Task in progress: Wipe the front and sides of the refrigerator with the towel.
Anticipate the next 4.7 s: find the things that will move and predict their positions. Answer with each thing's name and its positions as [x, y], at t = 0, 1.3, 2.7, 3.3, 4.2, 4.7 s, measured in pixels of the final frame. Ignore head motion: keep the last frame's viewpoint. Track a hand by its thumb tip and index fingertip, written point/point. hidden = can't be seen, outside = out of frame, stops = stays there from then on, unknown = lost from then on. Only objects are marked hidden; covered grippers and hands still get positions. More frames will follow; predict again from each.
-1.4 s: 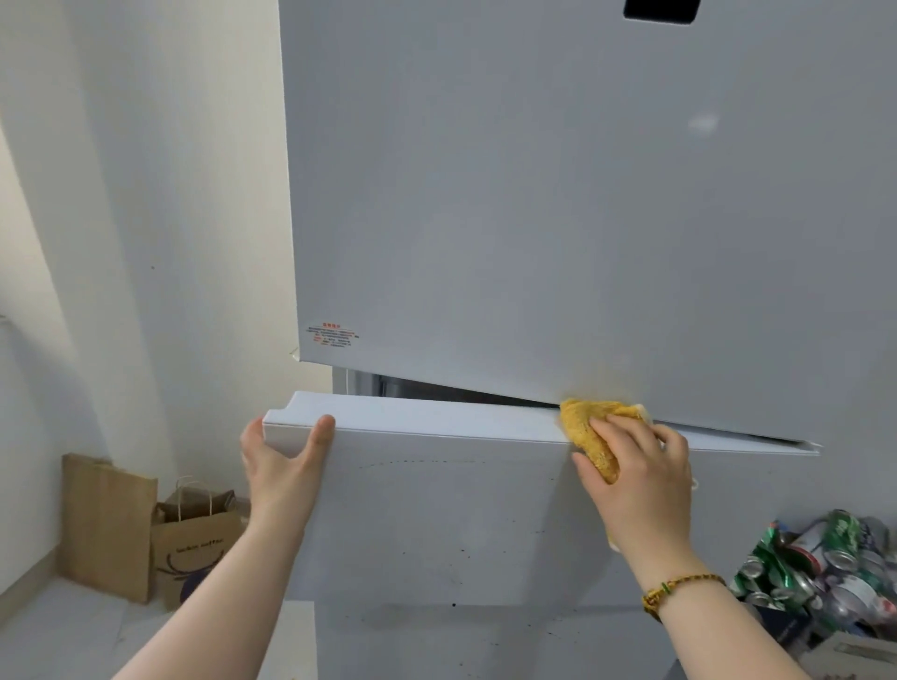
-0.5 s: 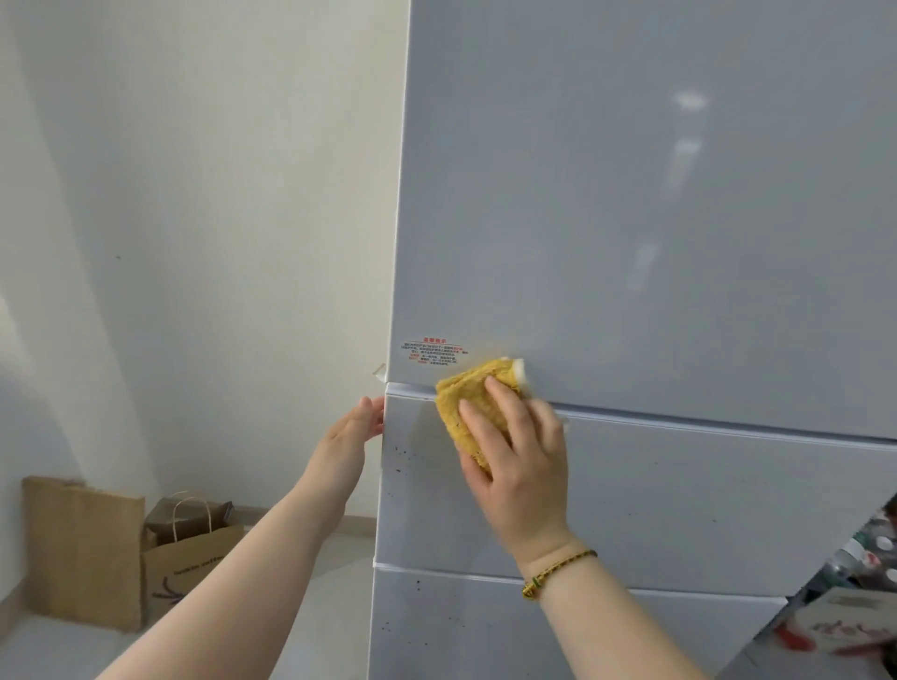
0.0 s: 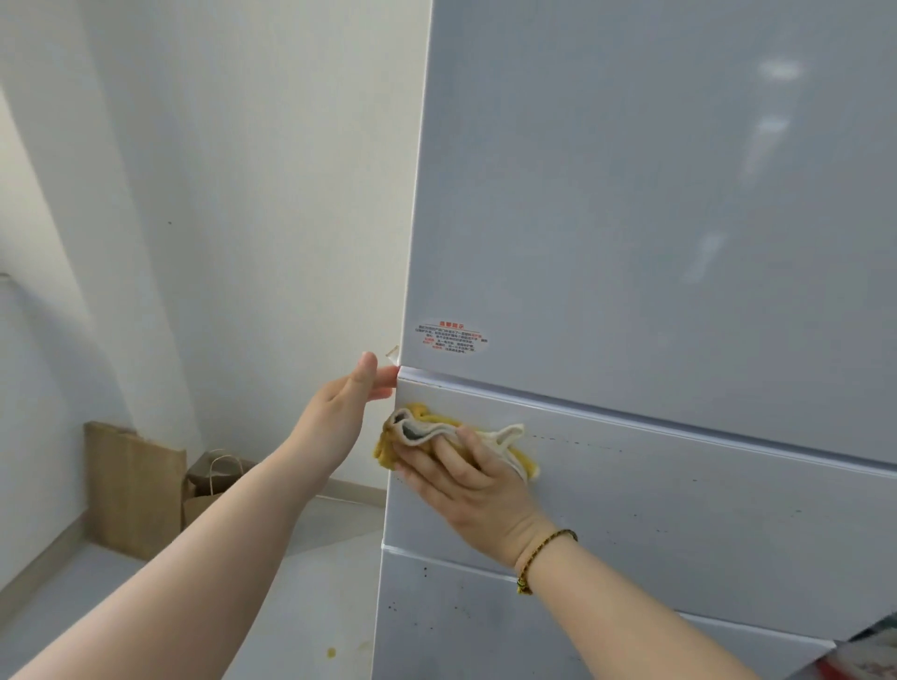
yellow towel: [451, 443] [449, 486] [673, 443] [670, 443] [587, 456] [651, 483]
left hand: [365, 348]/[412, 367] [389, 411]/[406, 392] [494, 476]/[445, 420] [456, 502]/[434, 417] [389, 499]/[377, 427] [556, 519]/[572, 443]
right hand: [438, 463]/[402, 440] [441, 502]/[404, 468] [688, 461]/[646, 424] [685, 462]/[650, 426] [616, 476]/[574, 446] [664, 496]/[651, 467]

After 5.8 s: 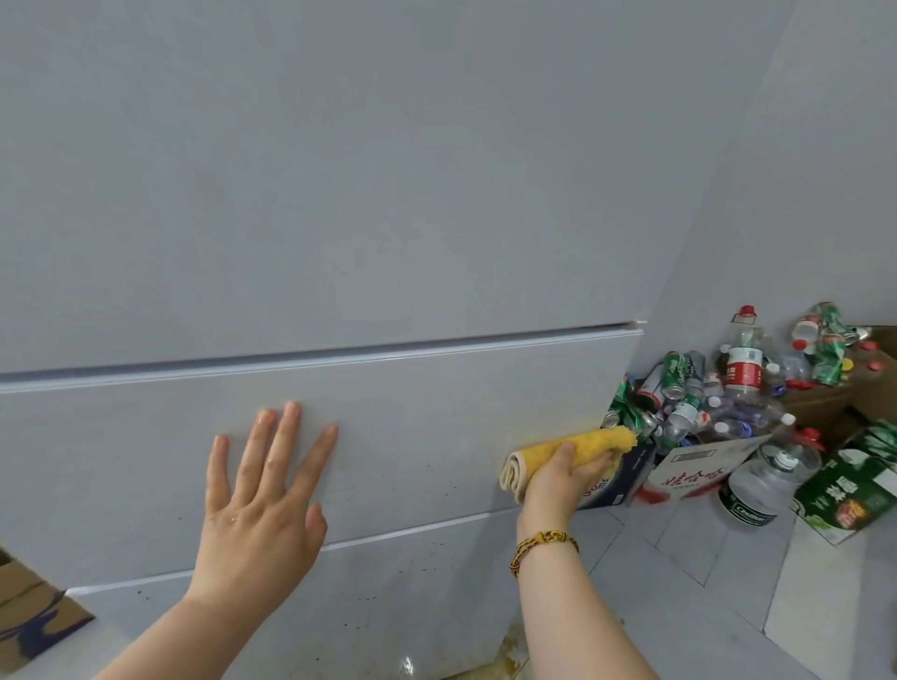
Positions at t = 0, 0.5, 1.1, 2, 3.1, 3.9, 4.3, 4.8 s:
yellow towel: [563, 460] [516, 480] [470, 480] [368, 531] [156, 426] [94, 557] [159, 518] [310, 542]
left hand: [317, 501]/[333, 408] [319, 496]/[338, 407] [315, 500]/[333, 419] [142, 536]/[145, 431] outside outside outside [75, 603]/[68, 487]
right hand: [570, 442]/[613, 448] [510, 464]/[562, 463] [451, 470]/[516, 461] [351, 524]/[414, 516] [166, 460]/[118, 410] [63, 574]/[28, 564] [149, 530]/[116, 517] [315, 560]/[269, 552]

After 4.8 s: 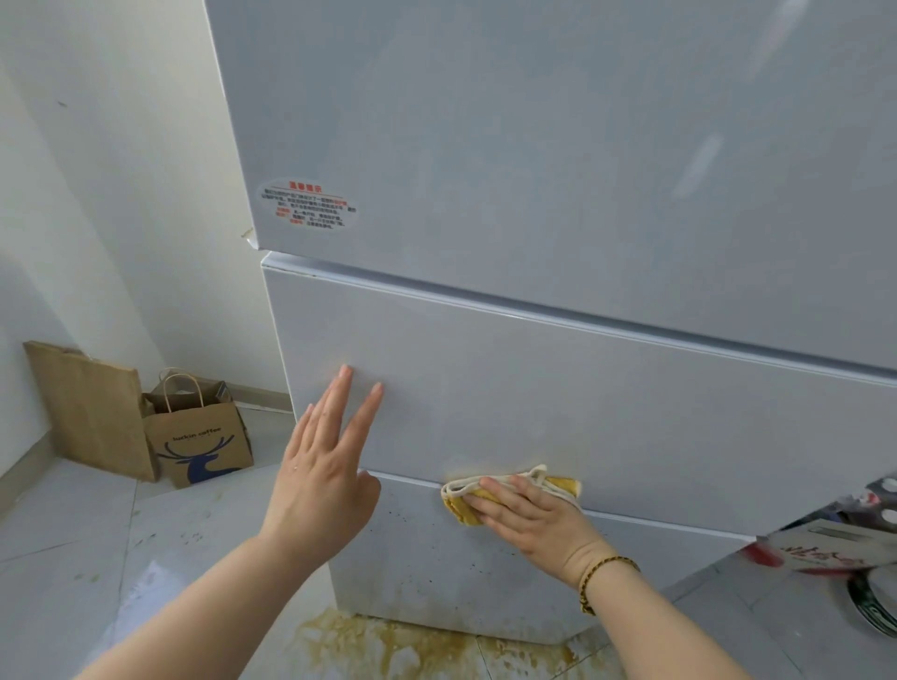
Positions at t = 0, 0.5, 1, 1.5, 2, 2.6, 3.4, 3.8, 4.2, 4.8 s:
yellow towel: [507, 495] [541, 457] [510, 445] [355, 408] [336, 304] [425, 465] outside outside outside outside
left hand: [360, 483]/[368, 385] [387, 487]/[387, 387] [313, 415]/[275, 337] [265, 410]/[292, 341] [254, 414]/[291, 341] [268, 375]/[259, 300] outside outside outside outside
right hand: [507, 512]/[471, 490] [543, 473]/[511, 445] [536, 444]/[499, 421] [341, 413]/[312, 385] [357, 298]/[332, 271] [455, 461]/[431, 416] outside outside outside outside

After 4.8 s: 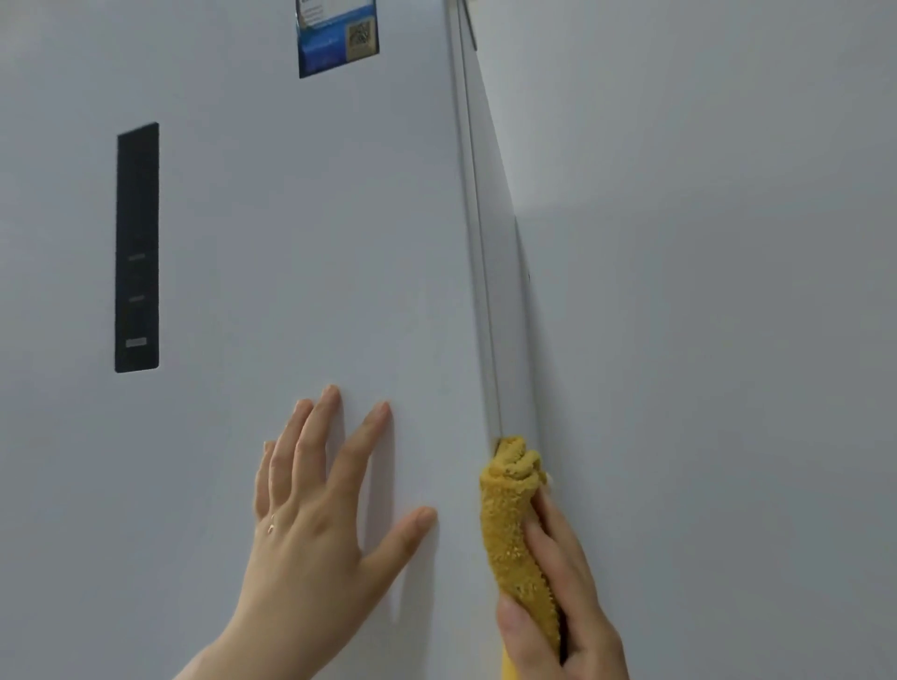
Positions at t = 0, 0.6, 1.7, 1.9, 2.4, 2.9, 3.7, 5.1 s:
yellow towel: [519, 547] [525, 386] outside [456, 115] [519, 391] [521, 622] outside outside
left hand: [426, 494]/[381, 397] [549, 465]/[452, 348] [507, 418]/[377, 295] [511, 425]/[394, 305] [442, 482]/[409, 405] outside/[421, 670] outside outside
right hand: [479, 605]/[493, 508] [501, 427]/[493, 343] outside [439, 145]/[439, 42] [495, 434]/[504, 353] outside/[511, 601] outside outside

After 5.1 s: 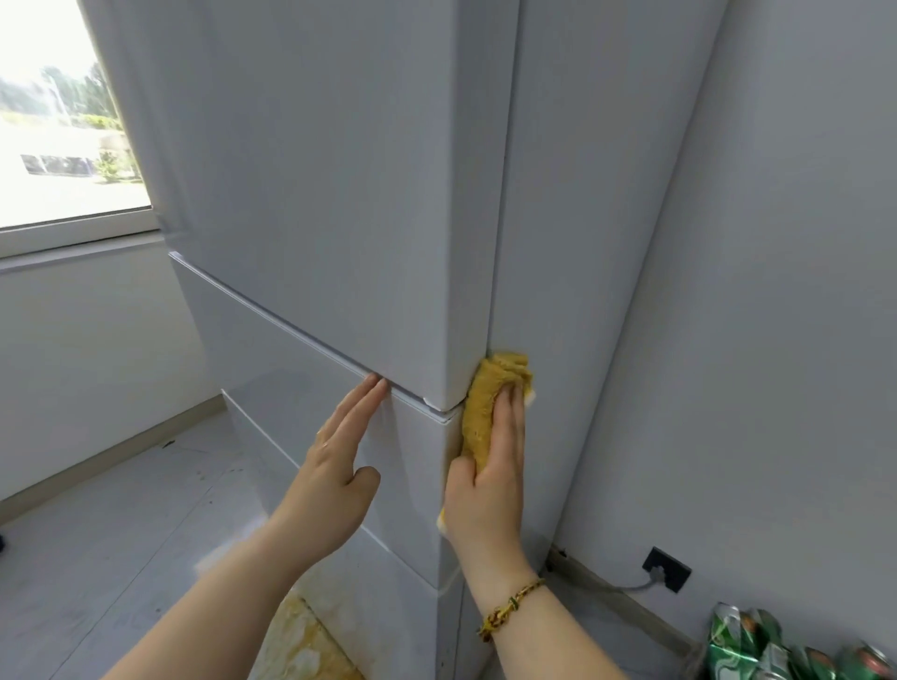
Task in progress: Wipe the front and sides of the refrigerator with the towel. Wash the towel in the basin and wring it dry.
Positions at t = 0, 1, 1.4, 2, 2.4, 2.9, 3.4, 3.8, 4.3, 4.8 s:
yellow towel: [491, 414] [449, 590] [475, 470] [322, 198] outside outside [109, 343] outside outside outside
left hand: [360, 463]/[395, 378] [358, 470]/[400, 386] [312, 430]/[330, 362] [234, 304]/[233, 225] [222, 278]/[222, 206] [209, 267]/[220, 202] [82, 325]/[54, 272] outside outside outside
right hand: [467, 450]/[505, 384] [444, 585]/[471, 519] [462, 474]/[520, 387] [303, 207]/[309, 200] [243, 11]/outside outside [119, 331]/[81, 311] outside outside outside

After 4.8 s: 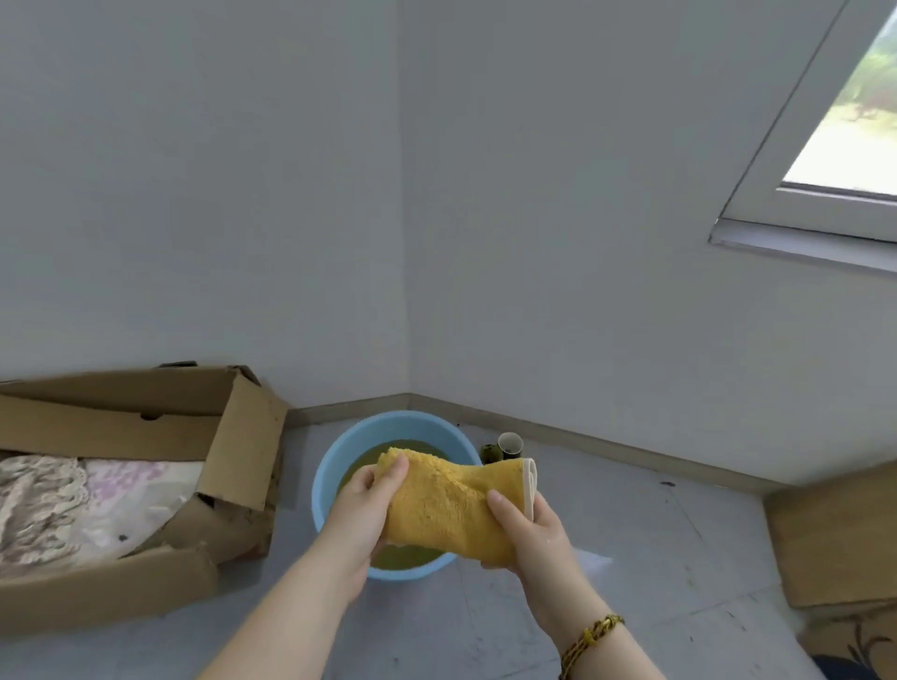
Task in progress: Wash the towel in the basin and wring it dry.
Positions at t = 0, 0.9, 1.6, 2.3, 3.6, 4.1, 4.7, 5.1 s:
yellow towel: [451, 508] [401, 486] [390, 473] [400, 486] [381, 488] [378, 491] [398, 486] [384, 494]
left hand: [400, 446]/[403, 453] [392, 471]/[381, 473] [379, 455]/[385, 465] [393, 466]/[397, 483] [376, 460]/[385, 468] [369, 458]/[371, 465] [375, 465]/[373, 478] [390, 473]/[394, 474]
right hand: [487, 487]/[487, 477] [404, 477]/[418, 470] [385, 468]/[392, 475] [405, 467]/[406, 483] [393, 475]/[389, 481] [374, 516]/[379, 511] [415, 488]/[411, 480] [389, 481]/[379, 480]

